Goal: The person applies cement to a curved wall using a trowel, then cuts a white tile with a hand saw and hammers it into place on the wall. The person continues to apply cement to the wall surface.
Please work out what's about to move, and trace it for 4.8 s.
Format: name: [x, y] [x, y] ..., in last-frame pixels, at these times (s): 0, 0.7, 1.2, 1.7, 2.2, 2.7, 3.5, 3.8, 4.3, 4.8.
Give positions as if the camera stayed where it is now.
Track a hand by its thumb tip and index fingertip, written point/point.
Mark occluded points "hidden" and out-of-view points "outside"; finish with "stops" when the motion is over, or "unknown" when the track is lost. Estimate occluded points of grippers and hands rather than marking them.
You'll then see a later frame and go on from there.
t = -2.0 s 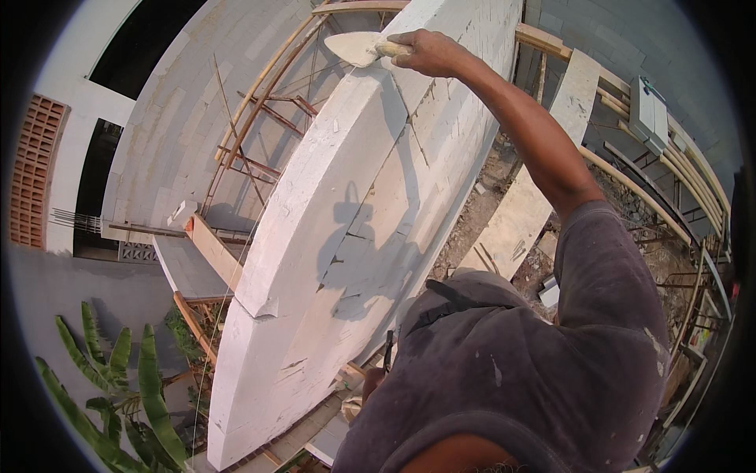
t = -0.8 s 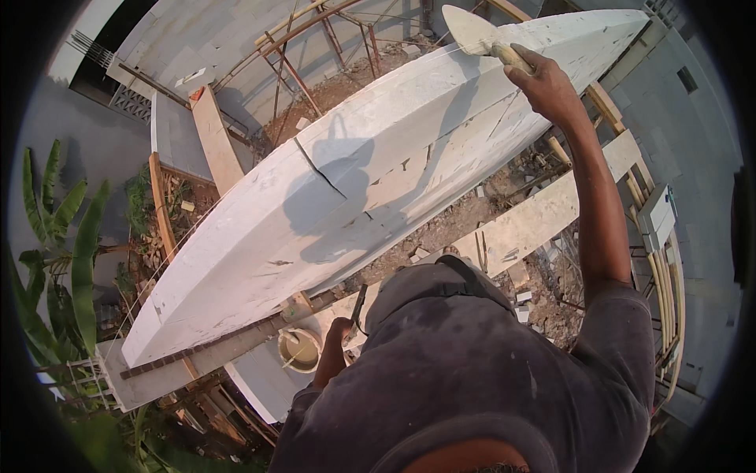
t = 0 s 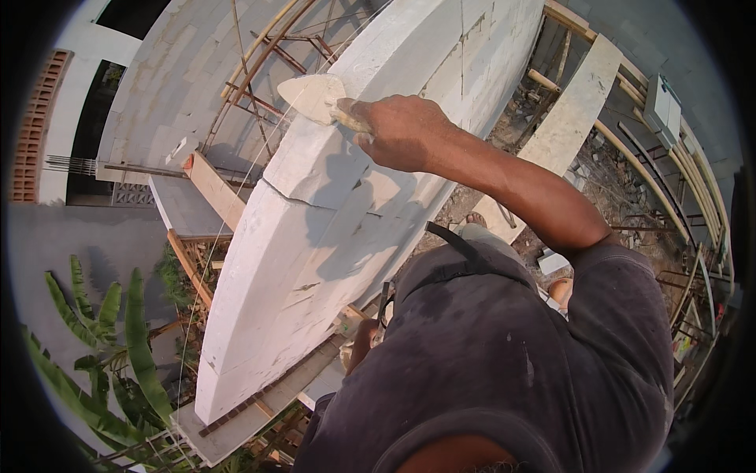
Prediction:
pointed trowel with wooden handle: [324, 103] [320, 70] [304, 94] [320, 111] [346, 102] [269, 200] outside [574, 72] [582, 122] [584, 161]
claw hammer with black handle: [383, 305] [391, 305] [386, 303] [385, 302] [382, 297] [360, 299] [376, 294] [396, 266] [430, 215] [462, 165]
left hand: [384, 324]/[378, 333] [391, 317]/[385, 328] [389, 315]/[383, 326] [389, 316]/[383, 327] [383, 319]/[377, 329] [382, 305]/[374, 316] [397, 286]/[390, 299] [401, 272]/[391, 284] [419, 239]/[406, 249] [461, 172]/[454, 181]
right hand: [374, 129]/[359, 99] [364, 112]/[353, 88] [348, 114]/[337, 83] [374, 122]/[363, 93] [385, 132]/[380, 97] [310, 216]/[312, 195] outside [573, 94]/[578, 102] [551, 307]/[556, 315] [589, 168]/[591, 177]

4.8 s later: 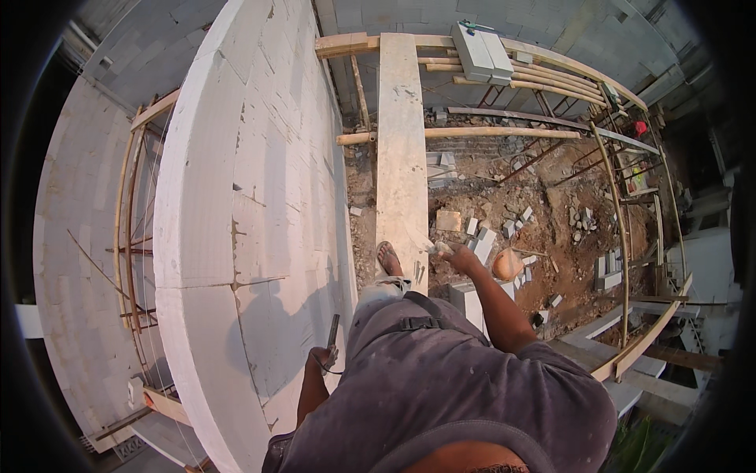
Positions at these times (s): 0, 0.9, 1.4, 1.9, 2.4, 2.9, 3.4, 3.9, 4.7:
pointed trowel with wooden handle: [432, 246] [458, 225] [452, 141] [463, 110] [442, 99] [440, 87] [390, 87] [404, 114] [404, 114]
claw hammer with black handle: [332, 337] [328, 217] [330, 167] [337, 90] [330, 56] [364, 10] outside outside outside
left hand: [335, 343]/[336, 355] [330, 222]/[326, 235] [352, 159]/[348, 170] [335, 95]/[330, 102] [338, 59]/[331, 63] [348, 18]/[342, 18] outside outside outside
right hand: [441, 256]/[449, 255] [465, 198]/[475, 209] [455, 103]/[464, 113] [463, 73]/[464, 78] [446, 57]/[448, 63] [446, 42]/[444, 50] [418, 50]/[417, 55] [415, 55]/[408, 65] [429, 0]/[440, 2]

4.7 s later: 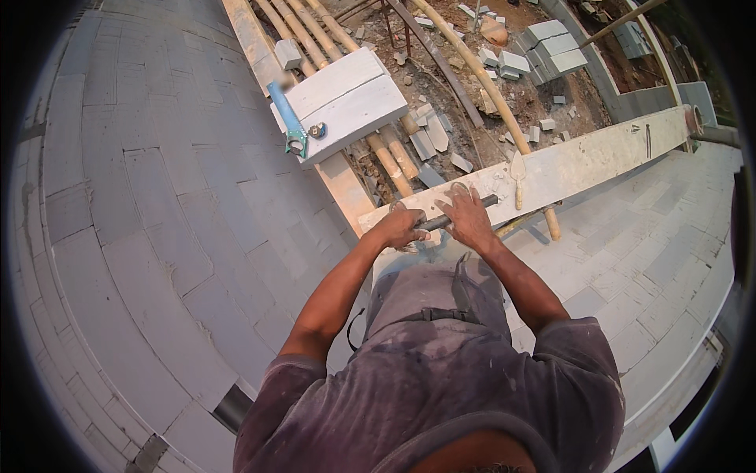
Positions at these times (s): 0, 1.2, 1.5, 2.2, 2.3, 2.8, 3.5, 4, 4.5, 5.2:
claw hammer with black handle: [451, 215] [473, 222] [470, 224] [429, 184] stops
blue and black tape measure: [317, 130] [317, 130] [317, 130] [376, 176] [387, 184] [410, 187] [437, 191] stops
hand saw with green handle: [288, 121] [288, 121] [288, 121] [288, 121] [288, 121] [288, 121] [305, 109] [379, 89] [413, 88] [413, 108]
large white concrete block: [351, 118] [351, 118] [351, 118] [351, 118] [351, 118] [351, 118] [351, 118] [351, 118] [344, 127] [339, 151]
left hand: [427, 237]/[420, 221] [323, 186]/[317, 182] [311, 151]/[301, 143] [378, 192]/[369, 177] [384, 196]/[375, 183] [290, 151]/[278, 157] [319, 111]/[307, 109] [282, 144]/[288, 153] [287, 145]/[299, 148] [278, 168]/[291, 175]
right hand: [449, 224]/[443, 199] [470, 225]/[475, 232] [465, 229]/[477, 233] [374, 184]/[382, 182] [391, 189]/[398, 188] [448, 202]/[459, 196] [318, 127]/[323, 119] [375, 111]/[381, 111] [399, 96]/[407, 96] [408, 120]/[416, 123]

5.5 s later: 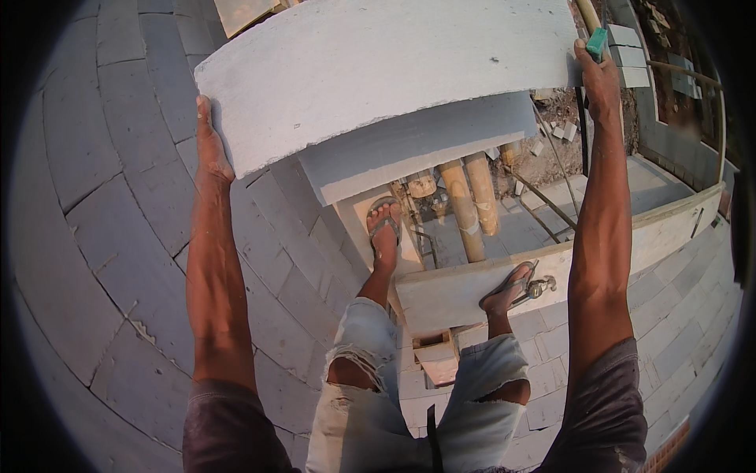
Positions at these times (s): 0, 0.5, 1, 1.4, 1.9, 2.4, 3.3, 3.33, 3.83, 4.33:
hand saw with green handle: [597, 41] [599, 36] [424, 33] outside [446, 85] [457, 113] [443, 91] [449, 109] [455, 129] [456, 135]
large white concrete block: [390, 65] [390, 26] [386, 31] [383, 32] [380, 34] [377, 36] stops
left hand: [206, 97]/[233, 97] [267, 41]/[228, 41] [337, 40]/[304, 20] [338, 35]/[305, 16] unknown
right hand: [578, 46]/[581, 51] [573, 51]/[582, 49] [415, 89]/[428, 98] [409, 32]/[421, 55] [459, 168]/[477, 172] [473, 233]/[482, 228] [465, 196]/[474, 196] [469, 227]/[477, 221] [474, 242]/[479, 231] [464, 226]/[470, 224]

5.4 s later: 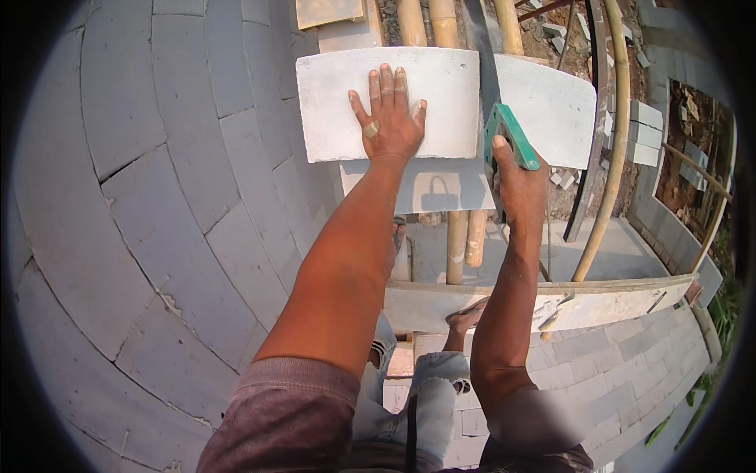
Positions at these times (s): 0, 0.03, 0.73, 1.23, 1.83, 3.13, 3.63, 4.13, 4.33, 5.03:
hand saw with green handle: [494, 97] [496, 99] [490, 187] [480, 166] [494, 157] [459, 189] [457, 184] [441, 231] [457, 202] [491, 228]
right hand: [485, 174]/[486, 194] [486, 165]/[489, 187] [489, 286]/[502, 267] [499, 247]/[509, 235] [473, 195]/[477, 210] [435, 226]/[441, 228] [434, 224]/[438, 223] [463, 280]/[464, 274] [484, 233]/[481, 222] [586, 127]/[574, 125]

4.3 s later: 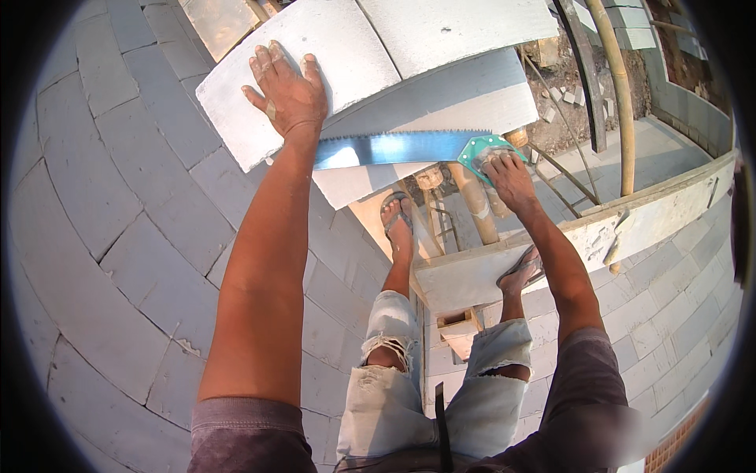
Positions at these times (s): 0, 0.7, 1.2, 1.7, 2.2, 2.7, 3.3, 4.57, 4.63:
hand saw with green handle: [419, 149] [450, 159] stops
large white concrete block: [366, 47] [364, 59] [380, 103] [391, 139] [379, 119] [390, 127] [345, 130] [297, 167] [301, 162]
short white concrete block piece: hidden hidden hidden hidden hidden hidden hidden [496, 121] [516, 141]
left hand: [307, 59]/[270, 45] [217, 103]/[202, 108] [223, 172]/[244, 157] [225, 203]/[257, 194] [222, 151]/[237, 151] [258, 184]/[273, 172] [256, 231]/[279, 209] [240, 211]/[254, 194] [249, 214]/[263, 195]
right hand: [493, 177]/[485, 166] [541, 1]/[534, 11] [563, 80]/[545, 76] [602, 100]/[572, 96] [527, 23]/[550, 27] [559, 62]/[547, 53] outside [544, 135]/[524, 124] [568, 188]/[548, 174]

